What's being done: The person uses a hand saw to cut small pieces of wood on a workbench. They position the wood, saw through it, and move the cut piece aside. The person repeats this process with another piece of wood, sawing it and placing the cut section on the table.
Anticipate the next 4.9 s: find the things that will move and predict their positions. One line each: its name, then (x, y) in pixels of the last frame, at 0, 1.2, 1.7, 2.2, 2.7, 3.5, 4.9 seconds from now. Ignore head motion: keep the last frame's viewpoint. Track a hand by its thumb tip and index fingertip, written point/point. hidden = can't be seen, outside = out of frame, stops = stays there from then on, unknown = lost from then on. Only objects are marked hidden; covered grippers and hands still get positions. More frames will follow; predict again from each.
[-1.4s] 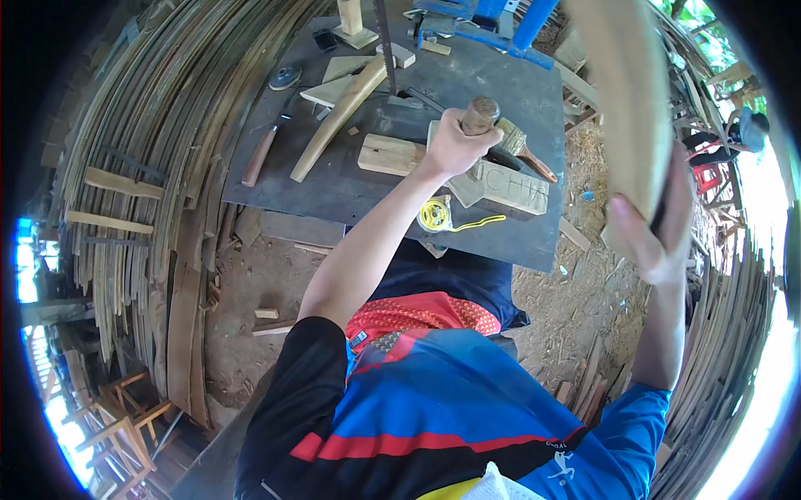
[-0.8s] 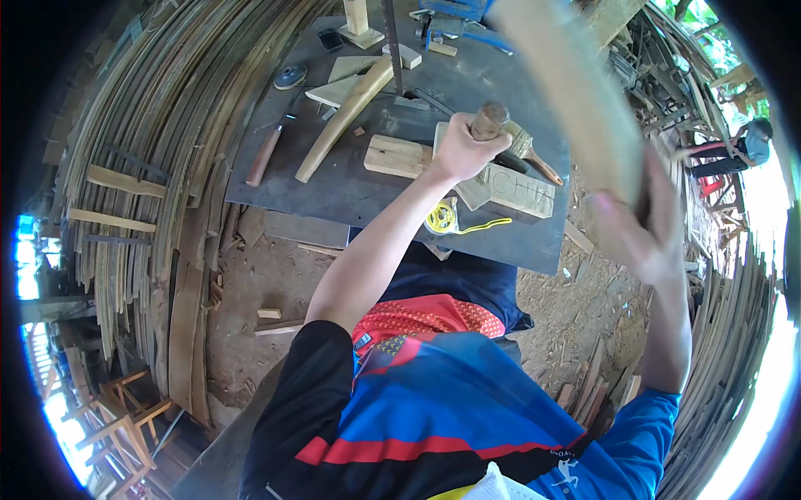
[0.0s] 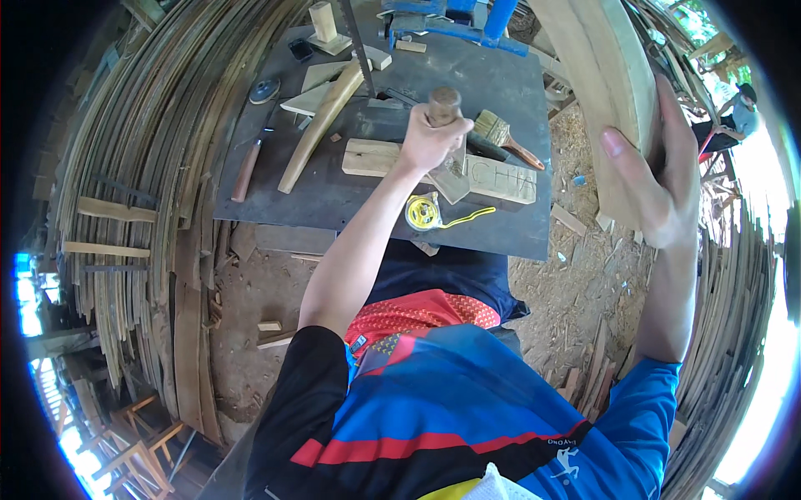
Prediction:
curved wooden block mallet: (607, 87) (495, 91) (516, 81) (486, 110) (584, 80) (480, 113) (480, 136)
wooden-handled chisel: (444, 115) (456, 124) (457, 117) (449, 128) (462, 118) hidden (300, 179)
left hand: (470, 122)/(458, 133) (482, 128)/(472, 137) (477, 132)/(467, 138) (480, 131)/(467, 140) (482, 131)/(473, 137) (494, 125)/(492, 122) (278, 161)/(300, 168)
right hand: (604, 131)/(626, 82) (542, 175)/(576, 121) (549, 182)/(580, 139) (528, 170)/(556, 134) (575, 126)/(585, 64) (522, 173)/(538, 111) (489, 169)/(513, 147)

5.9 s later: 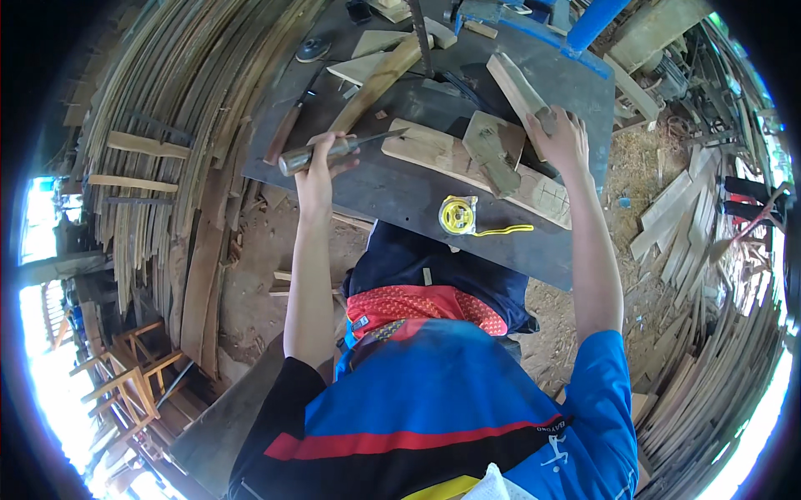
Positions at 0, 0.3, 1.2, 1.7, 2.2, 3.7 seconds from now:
wooden-handled chisel: (340, 149) (333, 154) (338, 167) (344, 150) (375, 123) (443, 124)
small angular wooden workpiece: (494, 151) (494, 151) (494, 151) (494, 151) (486, 144) (484, 139)
left hand: (327, 135)/(339, 135) (317, 139)/(331, 142) (364, 168)/(356, 149) (358, 161)/(352, 141) (402, 133)/(390, 105) (483, 168)/(469, 186)
right hand: (531, 118)/(555, 110) (446, 260)/(452, 255) (467, 113)/(451, 100) (512, 187)/(511, 177) (478, 189)/(496, 201) (518, 153)/(548, 141)

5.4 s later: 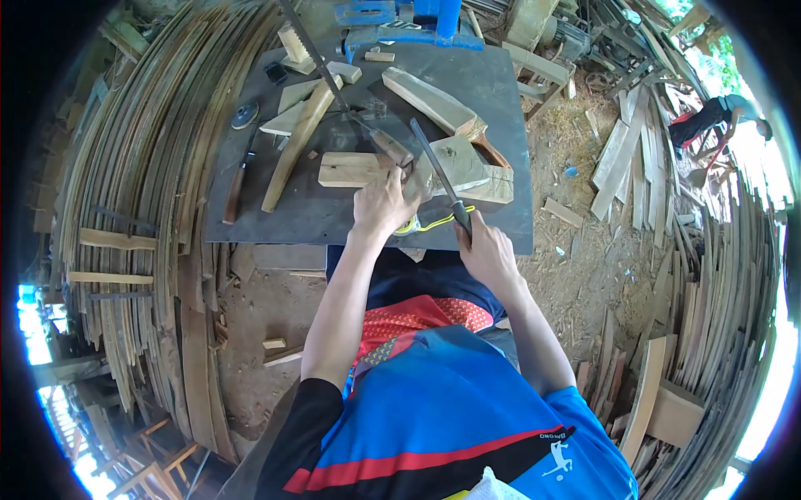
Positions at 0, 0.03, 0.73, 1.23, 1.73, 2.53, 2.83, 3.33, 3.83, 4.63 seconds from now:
narrow black-handled hand saw: (441, 177) (438, 177) (428, 176) (429, 179) (432, 174) (456, 201) (502, 201) (511, 197) (499, 193) (490, 207)
small angular wooden workpiece: (453, 166) (452, 166) (451, 166) (452, 166) (457, 166) (462, 162) (456, 164) (454, 169) (454, 172) (453, 183)
left hand: (426, 194)/(398, 175) (427, 194)/(400, 173) (432, 201)/(407, 174) (429, 201)/(407, 177) (431, 202)/(409, 177) (442, 196)/(415, 175) (451, 189)/(412, 169) (433, 193)/(405, 175) (476, 196)/(449, 138) (478, 200)/(464, 154)
right hand: (460, 227)/(472, 223) (458, 227)/(471, 224) (453, 227)/(465, 228) (455, 238)/(462, 231) (455, 228)/(462, 223) (479, 253)/(491, 257) (514, 260)/(523, 265) (516, 249)/(516, 263) (497, 244)/(493, 257) (490, 252)/(482, 262)

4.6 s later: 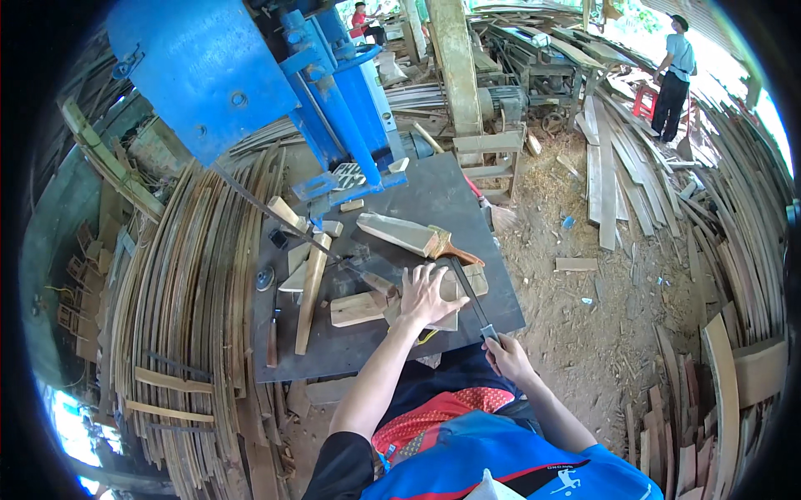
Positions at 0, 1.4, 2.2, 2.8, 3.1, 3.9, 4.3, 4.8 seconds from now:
narrow black-handled hand saw: (474, 302) (484, 323) (464, 305) (468, 284) (428, 285) (429, 291) (416, 281) (409, 278)
small angular wooden workpiece: (441, 294) (452, 299) (437, 293) (396, 283) (397, 285) stops
left hand: (465, 300)/(442, 266) (464, 325)/(461, 281) (442, 307)/(422, 294) (386, 286)/(381, 266) (404, 281)/(385, 269) (400, 283)/(383, 256) (402, 285)/(384, 260) (404, 287)/(386, 267)
right hand: (489, 339)/(487, 350) (499, 352)/(503, 355) (477, 344)/(480, 351) (484, 329)/(490, 330) (452, 319)/(463, 319) (460, 327)/(471, 325) (445, 315)/(453, 312) (437, 313)/(443, 309)

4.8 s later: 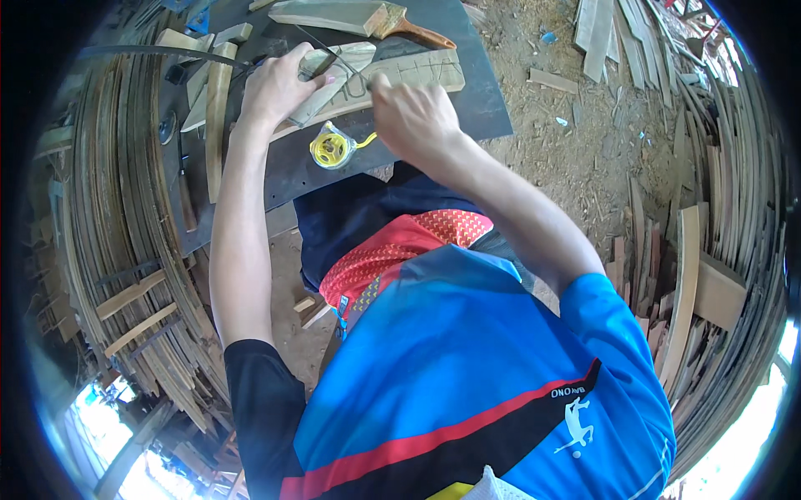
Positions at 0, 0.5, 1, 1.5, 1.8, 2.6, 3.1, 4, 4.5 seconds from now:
narrow black-handled hand saw: (342, 61) (338, 52) (353, 72) (350, 79) (339, 80) (339, 83) (344, 77) (371, 106) (369, 111)
small angular wooden workpiece: (333, 79) (337, 77) (328, 93) (336, 84) (326, 84) (329, 86) (336, 84) (343, 97) (344, 96)
left hand: (337, 77)/(309, 55) (340, 74)/(314, 54) (323, 82)/(296, 61) (353, 105)/(290, 62) (344, 100)/(279, 63) (339, 106)/(280, 65) (355, 106)/(294, 63) (341, 107)/(286, 72) (338, 108)/(287, 65)
right hand: (387, 106)/(395, 101) (385, 95)/(391, 86) (390, 113)/(405, 112) (393, 109)/(411, 108) (377, 109)/(394, 108) (365, 112)/(381, 112) (370, 108)/(388, 111) (392, 138)/(405, 134) (384, 139)/(402, 142)

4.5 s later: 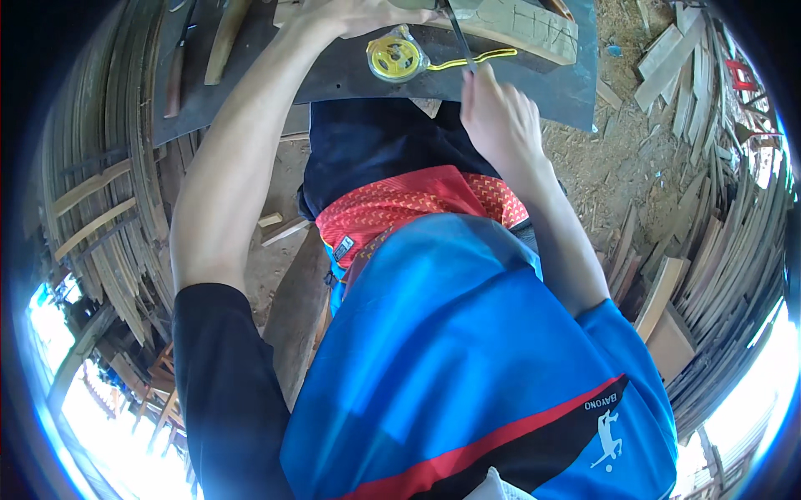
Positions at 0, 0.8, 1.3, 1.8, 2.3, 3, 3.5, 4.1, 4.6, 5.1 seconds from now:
narrow black-handled hand saw: (459, 35) (459, 16) (459, 37) (456, 7) (459, 26) (469, 34) (401, 17) (387, 9) outside outside
small angular wooden workpiece: (432, 6) (442, 8) (442, 5) (442, 2) outside outside outside outside outside outside
left hand: (420, 16)/outside (436, 24)/outside (415, 7)/outside (436, 22)/outside (423, 11)/outside outside (362, 20)/outside (357, 11)/outside (377, 15)/outside (383, 1)/outside
right hand: (463, 72)/(479, 84) (455, 42)/(470, 49) (462, 91)/(479, 96) (459, 47)/(472, 57) (461, 65)/(477, 73) (490, 110)/(503, 124) (446, 75)/(464, 82) (436, 59)/(456, 67) (417, 37)/(433, 42) (452, 42)/(464, 45)

